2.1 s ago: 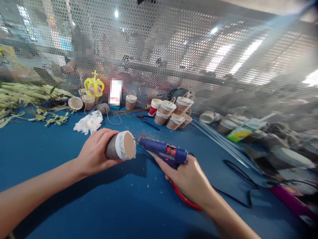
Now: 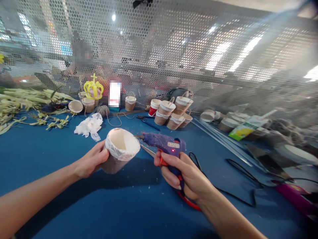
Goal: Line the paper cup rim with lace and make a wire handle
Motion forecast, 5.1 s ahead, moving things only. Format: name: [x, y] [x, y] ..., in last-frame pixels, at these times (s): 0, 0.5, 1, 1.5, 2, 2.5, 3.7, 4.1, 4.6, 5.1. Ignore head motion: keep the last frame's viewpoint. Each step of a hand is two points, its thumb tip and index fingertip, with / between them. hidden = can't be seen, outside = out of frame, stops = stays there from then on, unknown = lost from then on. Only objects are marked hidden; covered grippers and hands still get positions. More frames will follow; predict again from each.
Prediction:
twine-wrapped paper cup with lace rim: [120, 150] [120, 150] [123, 151] [123, 151] [118, 165] [117, 164] [117, 165] [117, 165] [122, 149] [123, 151]
blue hot glue gun: [165, 145] [166, 149] [170, 148] [167, 151] [170, 152] [173, 154] [172, 155] [172, 153] [175, 143] [163, 145]
left hand: [108, 152]/[126, 141] [111, 154]/[125, 138] [120, 161]/[126, 141] [118, 159]/[126, 142] [111, 156]/[130, 160] [111, 155]/[131, 158] [112, 156]/[125, 164] [112, 156]/[127, 161] [120, 168]/[125, 141] [122, 174]/[127, 140]
right hand: [159, 152]/[157, 164] [154, 155]/[153, 166] [160, 156]/[161, 166] [157, 160]/[167, 177] [160, 161]/[167, 173] [161, 164]/[175, 179] [160, 165]/[175, 178] [160, 164]/[172, 178] [164, 150]/[163, 161] [157, 152]/[156, 165]

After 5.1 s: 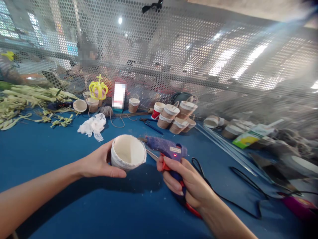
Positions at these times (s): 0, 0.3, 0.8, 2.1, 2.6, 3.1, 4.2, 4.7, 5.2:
twine-wrapped paper cup with lace rim: [127, 153] [128, 154] [126, 154] [126, 167] [126, 166] [126, 156] [125, 151] [127, 158] [128, 164]
blue hot glue gun: [168, 149] [166, 149] [168, 155] [171, 155] [171, 154] [173, 154] [168, 152] [171, 153] [173, 154]
left hand: [126, 177]/[131, 142] [125, 177]/[131, 143] [126, 174]/[132, 146] [121, 184]/[134, 158] [121, 186]/[134, 156] [122, 177]/[130, 146] [127, 171]/[129, 141] [127, 182]/[132, 147] [124, 189]/[136, 156]
right hand: [162, 156]/[160, 169] [161, 157]/[160, 170] [158, 162]/[161, 172] [163, 165]/[168, 177] [162, 164]/[168, 176] [165, 164]/[169, 176] [157, 158]/[160, 172] [161, 161]/[164, 172] [163, 165]/[167, 175]

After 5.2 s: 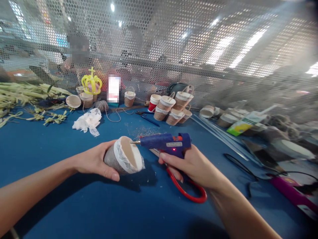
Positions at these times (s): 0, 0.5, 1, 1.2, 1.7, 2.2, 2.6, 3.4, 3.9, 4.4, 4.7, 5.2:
twine-wrapped paper cup with lace rim: [124, 156] [123, 159] [121, 149] [122, 148] [121, 143] [120, 143] [121, 144] [121, 144] [119, 141] [118, 140] [119, 140] [121, 144]
blue hot glue gun: [167, 143] [168, 143] [165, 146] [172, 139] [159, 140] [161, 142] [165, 142] [167, 141] [157, 140] [164, 142] [163, 145] [166, 142]
left hand: [119, 180]/[132, 148] [118, 182]/[132, 150] [120, 171]/[128, 141] [119, 169]/[125, 137] [121, 163]/[123, 132] [121, 162]/[123, 134] [122, 162]/[123, 136] [121, 164]/[123, 134] [121, 164]/[125, 137] [121, 160]/[122, 131] [123, 159]/[122, 132] [122, 165]/[125, 135]
right hand: [158, 154]/[162, 164] [158, 154]/[162, 163] [158, 157]/[163, 167] [163, 147]/[163, 158] [156, 146]/[156, 157] [151, 149]/[150, 160] [154, 150]/[156, 161] [158, 149]/[160, 160] [155, 147]/[155, 157] [152, 149]/[151, 160] [151, 151]/[157, 168] [155, 150]/[158, 161]

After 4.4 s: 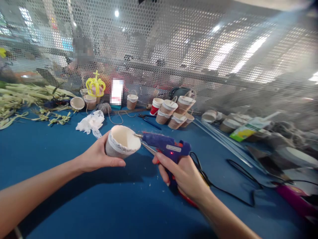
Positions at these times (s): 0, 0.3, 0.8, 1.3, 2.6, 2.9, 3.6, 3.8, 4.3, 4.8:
twine-wrapped paper cup with lace rim: [122, 143] [122, 143] [124, 147] [120, 145] [125, 143] [124, 143] [121, 152] [120, 154] [120, 154] [120, 140]
blue hot glue gun: [167, 146] [166, 149] [169, 146] [171, 138] [171, 145] [173, 144] [163, 147] [162, 147] [164, 147] [168, 144]
left hand: [125, 163]/[126, 134] [126, 161]/[126, 135] [125, 168]/[128, 137] [117, 161]/[131, 143] [130, 164]/[127, 132] [129, 163]/[126, 134] [112, 144]/[136, 151] [113, 144]/[136, 151] [114, 145]/[134, 154] [126, 155]/[118, 127]
right hand: [156, 153]/[154, 164] [155, 155]/[160, 172] [159, 154]/[161, 165] [168, 145]/[165, 156] [159, 152]/[158, 163] [160, 153]/[159, 163] [159, 155]/[159, 171] [156, 156]/[156, 172] [158, 156]/[156, 172] [161, 148]/[156, 162]

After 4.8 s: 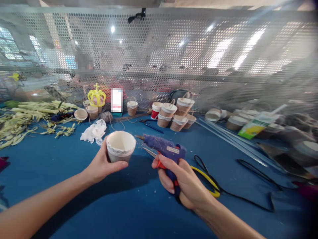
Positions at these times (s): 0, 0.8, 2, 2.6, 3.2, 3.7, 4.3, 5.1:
twine-wrapped paper cup with lace rim: [121, 147] [121, 147] [124, 150] [123, 150] [124, 154] [122, 144] stops
blue hot glue gun: [166, 149] [159, 150] [167, 151] [174, 145] [160, 150] [175, 151] [171, 154] [175, 150]
left hand: [126, 162]/[119, 134] [127, 161]/[116, 136] [127, 162]/[121, 139] [125, 160]/[126, 142] [126, 162]/[133, 148] [126, 159]/[118, 135] stops
right hand: [159, 153]/[156, 167] [154, 154]/[150, 168] [155, 159]/[169, 179] [164, 151]/[161, 162] [155, 156]/[151, 171] [161, 158]/[175, 178] [160, 163]/[164, 168] [161, 157]/[170, 173]

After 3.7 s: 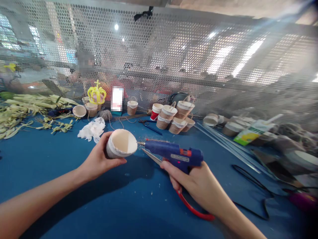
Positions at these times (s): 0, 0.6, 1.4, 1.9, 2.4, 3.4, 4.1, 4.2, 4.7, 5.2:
twine-wrapped paper cup with lace rim: [121, 144] [121, 146] [122, 146] [121, 147] [121, 144] [125, 158] [126, 161] [126, 161] [126, 162] [121, 148]
blue hot glue gun: [175, 154] [171, 157] [175, 152] [172, 157] [176, 149] [163, 152] [158, 153] [157, 153] [159, 155] [171, 152]
left hand: [125, 159]/[118, 134] [124, 159]/[118, 135] [125, 160]/[119, 136] [124, 160]/[119, 136] [124, 159]/[121, 136] [125, 164]/[135, 154] [122, 162]/[136, 157] [122, 161]/[136, 157] [124, 164]/[138, 157] [125, 163]/[122, 134]
right hand: [160, 161]/[173, 181] [159, 165]/[163, 170] [161, 159]/[169, 175] [158, 164]/[170, 176] [165, 157]/[164, 170] [157, 157]/[154, 172] [154, 159]/[153, 173] [153, 161]/[152, 173] [153, 162]/[151, 178] [159, 157]/[157, 169]

